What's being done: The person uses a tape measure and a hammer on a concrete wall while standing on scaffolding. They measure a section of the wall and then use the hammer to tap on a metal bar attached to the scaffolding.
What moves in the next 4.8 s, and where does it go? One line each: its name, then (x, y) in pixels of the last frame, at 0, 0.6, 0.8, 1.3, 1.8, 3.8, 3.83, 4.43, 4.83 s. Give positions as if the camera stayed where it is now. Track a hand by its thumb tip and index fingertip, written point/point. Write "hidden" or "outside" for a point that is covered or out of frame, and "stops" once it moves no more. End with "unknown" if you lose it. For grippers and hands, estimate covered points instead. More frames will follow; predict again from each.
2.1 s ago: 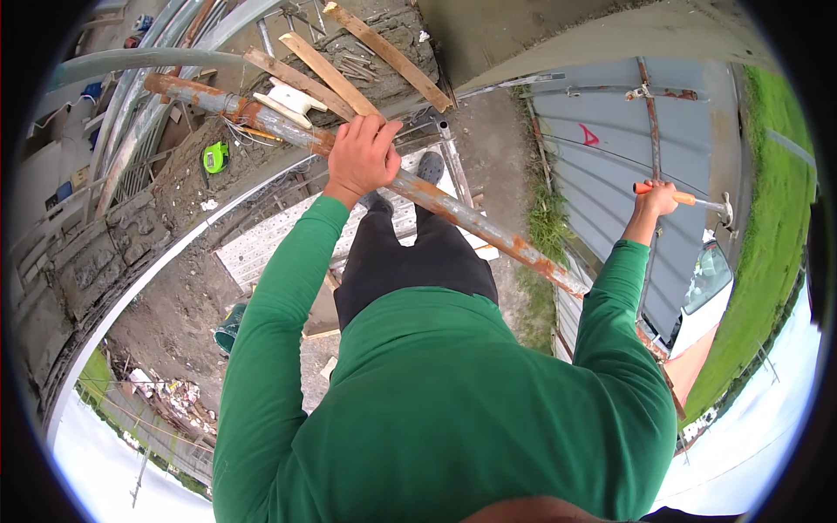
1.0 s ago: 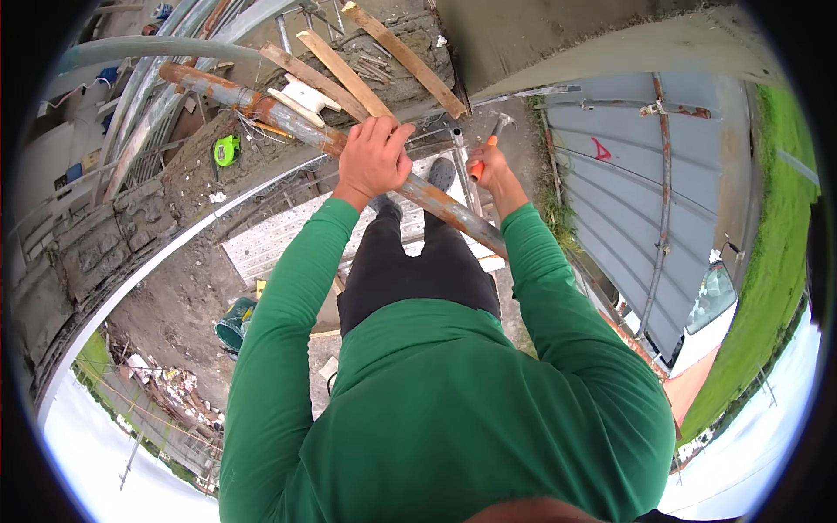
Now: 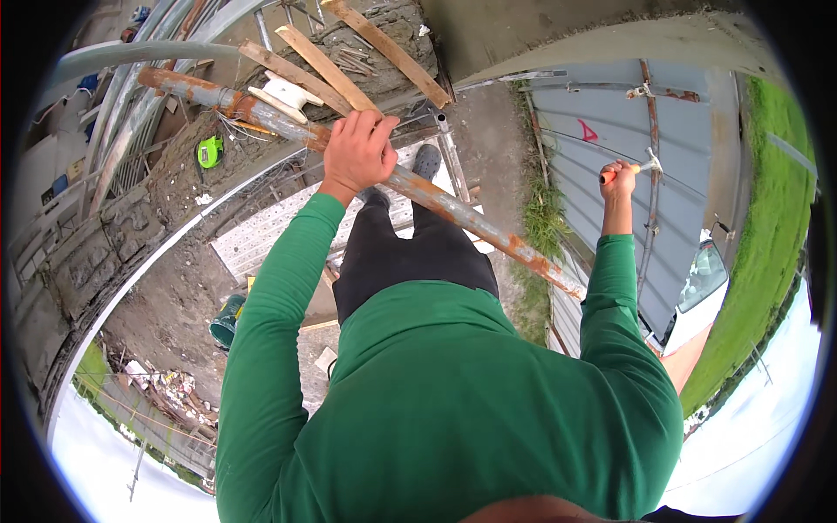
claw hammer with orange handle: (632, 170) (511, 139) (534, 166) (502, 206) (428, 201) (437, 168) (435, 166) (422, 101) (488, 138)
left hand: (385, 143)/(397, 120) (384, 142)/(394, 121) (387, 139)/(395, 119) (505, 218)/(498, 214) (441, 219)/(437, 213) (441, 181)/(435, 169) (439, 178)/(434, 165) (424, 127)/(415, 112) (490, 148)/(471, 143)
right hand: (617, 160)/(618, 164) (503, 144)/(507, 147) (523, 172)/(526, 177) (486, 251)/(496, 224) (529, 214)/(532, 209) (546, 224)/(546, 223) stops

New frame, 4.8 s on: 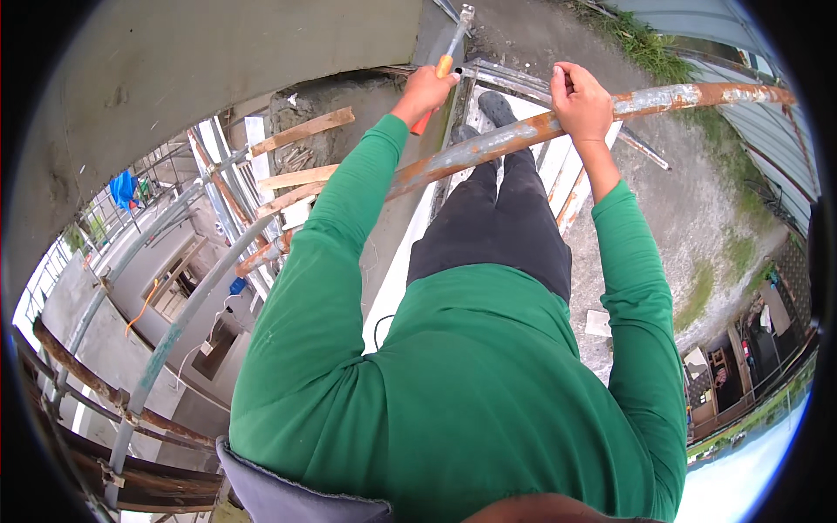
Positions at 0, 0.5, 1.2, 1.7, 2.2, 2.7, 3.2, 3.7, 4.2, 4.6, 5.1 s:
claw hammer with orange handle: (443, 67) (418, 10) outside outside (404, 88) (426, 46) outside (409, 80) (422, 40) outside (408, 95)
left hand: (454, 70)/(442, 85) (425, 31)/(417, 43) outside (443, 2)/(425, 20) (416, 76)/(405, 87) unknown

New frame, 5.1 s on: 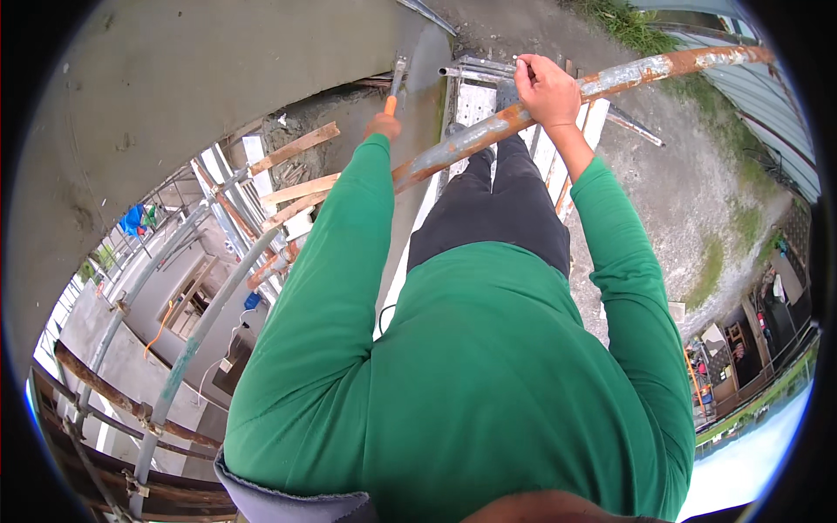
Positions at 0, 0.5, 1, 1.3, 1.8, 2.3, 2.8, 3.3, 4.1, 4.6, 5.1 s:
claw hammer with orange handle: (391, 103) (406, 83) (423, 61) (436, 44) (389, 98) (441, 61) (392, 100) (393, 71) (395, 9) (411, 28) (424, 45)
left hand: (399, 96)/(387, 101) outside (432, 77)/(420, 85) (443, 63)/(427, 70) (413, 85)/(400, 87) (448, 78)/(436, 88) (412, 95)/(400, 93) outside (398, 42)/(391, 52) outside (436, 55)/(432, 75)

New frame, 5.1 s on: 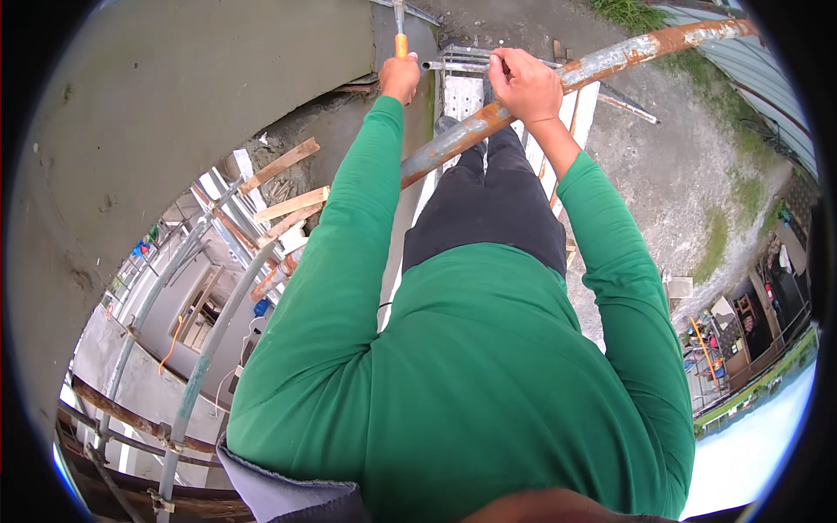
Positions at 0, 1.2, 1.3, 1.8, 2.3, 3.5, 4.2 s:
claw hammer with orange handle: (400, 44) (365, 59) (376, 99) (385, 67) (400, 19) (368, 213) (448, 228)
left hand: (414, 54)/(411, 74) (372, 73)/(363, 82) (384, 100)/(378, 112) outside (409, 42)/(397, 49) (386, 235)/(379, 224) (452, 225)/(452, 230)
right hand: (496, 57)/(498, 57) (498, 56)/(500, 55) (497, 56)/(500, 56) (502, 51)/(506, 51) (502, 49)/(505, 48) (502, 39)/(511, 34) (488, 57)/(495, 50)

